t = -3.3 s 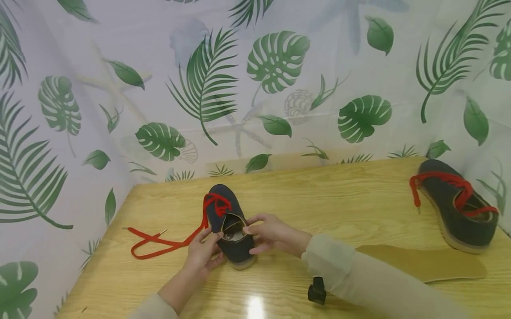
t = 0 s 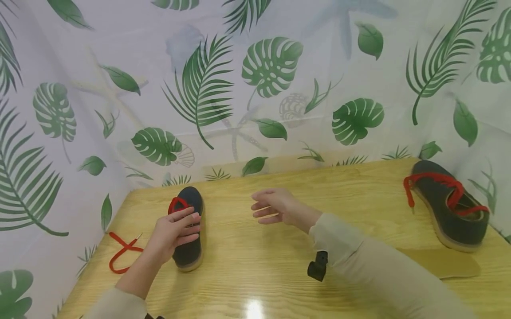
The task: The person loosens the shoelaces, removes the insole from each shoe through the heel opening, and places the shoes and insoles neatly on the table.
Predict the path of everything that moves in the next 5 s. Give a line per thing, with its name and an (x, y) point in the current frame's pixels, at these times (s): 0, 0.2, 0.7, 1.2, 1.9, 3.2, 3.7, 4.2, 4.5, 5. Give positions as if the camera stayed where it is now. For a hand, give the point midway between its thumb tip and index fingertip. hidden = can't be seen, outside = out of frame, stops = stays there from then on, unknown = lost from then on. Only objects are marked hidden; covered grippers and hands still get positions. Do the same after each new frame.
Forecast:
navy shoe with red laces: (450, 205) (450, 205) (450, 205) (450, 205) (450, 205) (450, 205) (440, 203) (434, 202) (420, 202) (401, 201)
red shoelace: (442, 181) (442, 181) (442, 181) (442, 181) (442, 181) (442, 181) (434, 180) (429, 179) (413, 180) (395, 181)
left hand: (209, 206) (221, 206) (246, 206) (275, 204) (305, 204) (414, 222) (434, 209) (419, 205) (409, 204) (396, 205)
right hand: (260, 194) (275, 189) (309, 189) (334, 193) (383, 194) unknown

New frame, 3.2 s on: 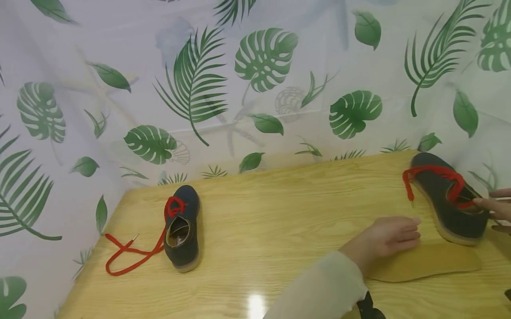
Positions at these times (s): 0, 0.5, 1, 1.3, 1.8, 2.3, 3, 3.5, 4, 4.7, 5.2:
navy shoe with red laces: (448, 198) (439, 196) (433, 196) (419, 196) (400, 196) (387, 194) (362, 193) (345, 194) (329, 196) (305, 203) (292, 212)
red shoelace: (442, 175) (434, 174) (428, 173) (412, 175) (394, 176) (381, 175) (356, 175) (337, 176) (321, 178) (297, 188) (283, 199)
left hand: (413, 216) (433, 203) (418, 199) (408, 199) (395, 199) (379, 196) (355, 196) (338, 197) (323, 199) (304, 209) (300, 219)

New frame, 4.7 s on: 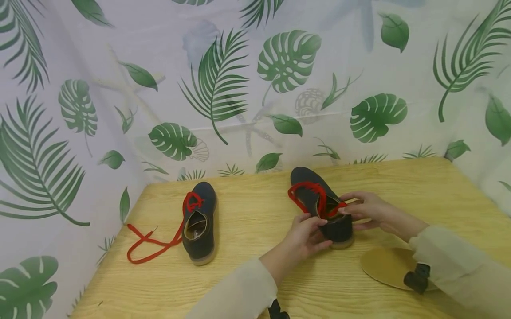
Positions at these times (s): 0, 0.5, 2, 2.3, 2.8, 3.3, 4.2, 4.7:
navy shoe with red laces: (321, 206) (307, 215) (297, 228) (293, 229) (289, 227) stops
red shoelace: (314, 191) (298, 201) (290, 217) (289, 216) (289, 215) (286, 218) (278, 222) (278, 222)
left hand: (320, 212) (316, 222) (281, 208) (282, 211) (283, 213) (283, 217) (270, 228) (275, 231)
right hand: (339, 200) (327, 205) (338, 222) (334, 224) (334, 219) (333, 215) stops

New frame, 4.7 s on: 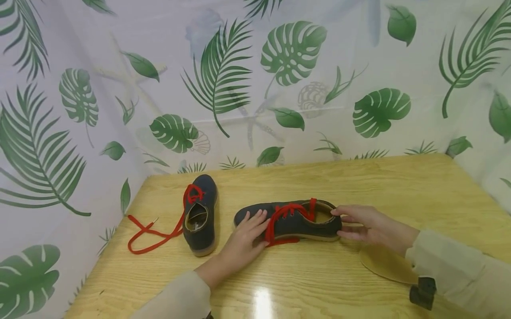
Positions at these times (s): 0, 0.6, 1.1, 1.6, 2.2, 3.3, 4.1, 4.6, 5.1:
red shoelace: (277, 217) (275, 219) (267, 226) (266, 211) (267, 214) (258, 205) (248, 205) (237, 206) (231, 212)
left hand: (276, 225) (272, 222) (267, 235) (257, 204) (255, 183) (228, 184) (198, 183) (169, 188) unknown

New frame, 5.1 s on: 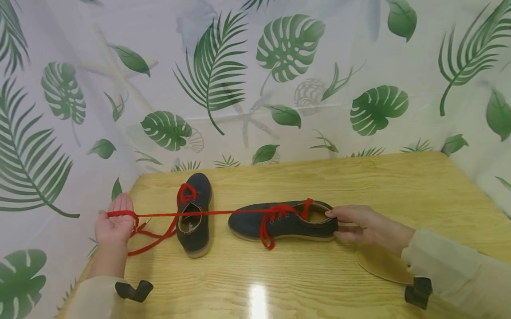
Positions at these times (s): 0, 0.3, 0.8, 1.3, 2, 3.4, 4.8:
red shoelace: (226, 211) (222, 215) (222, 215) (224, 215) (224, 215) (224, 215) (273, 199)

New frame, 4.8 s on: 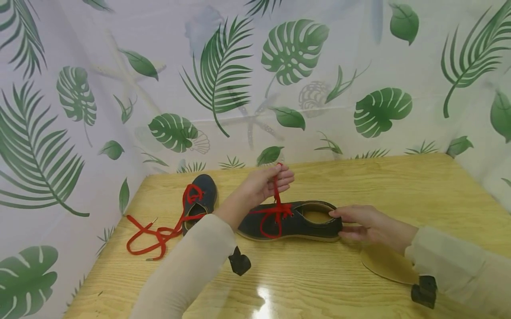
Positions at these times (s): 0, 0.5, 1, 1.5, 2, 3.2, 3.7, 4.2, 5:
red shoelace: (277, 200) (264, 194) (242, 191) (227, 180) (223, 195) (226, 217) stops
left hand: (291, 166) (257, 145) (212, 129) (170, 138) (158, 167) (185, 204) (190, 200) (218, 195) (256, 205)

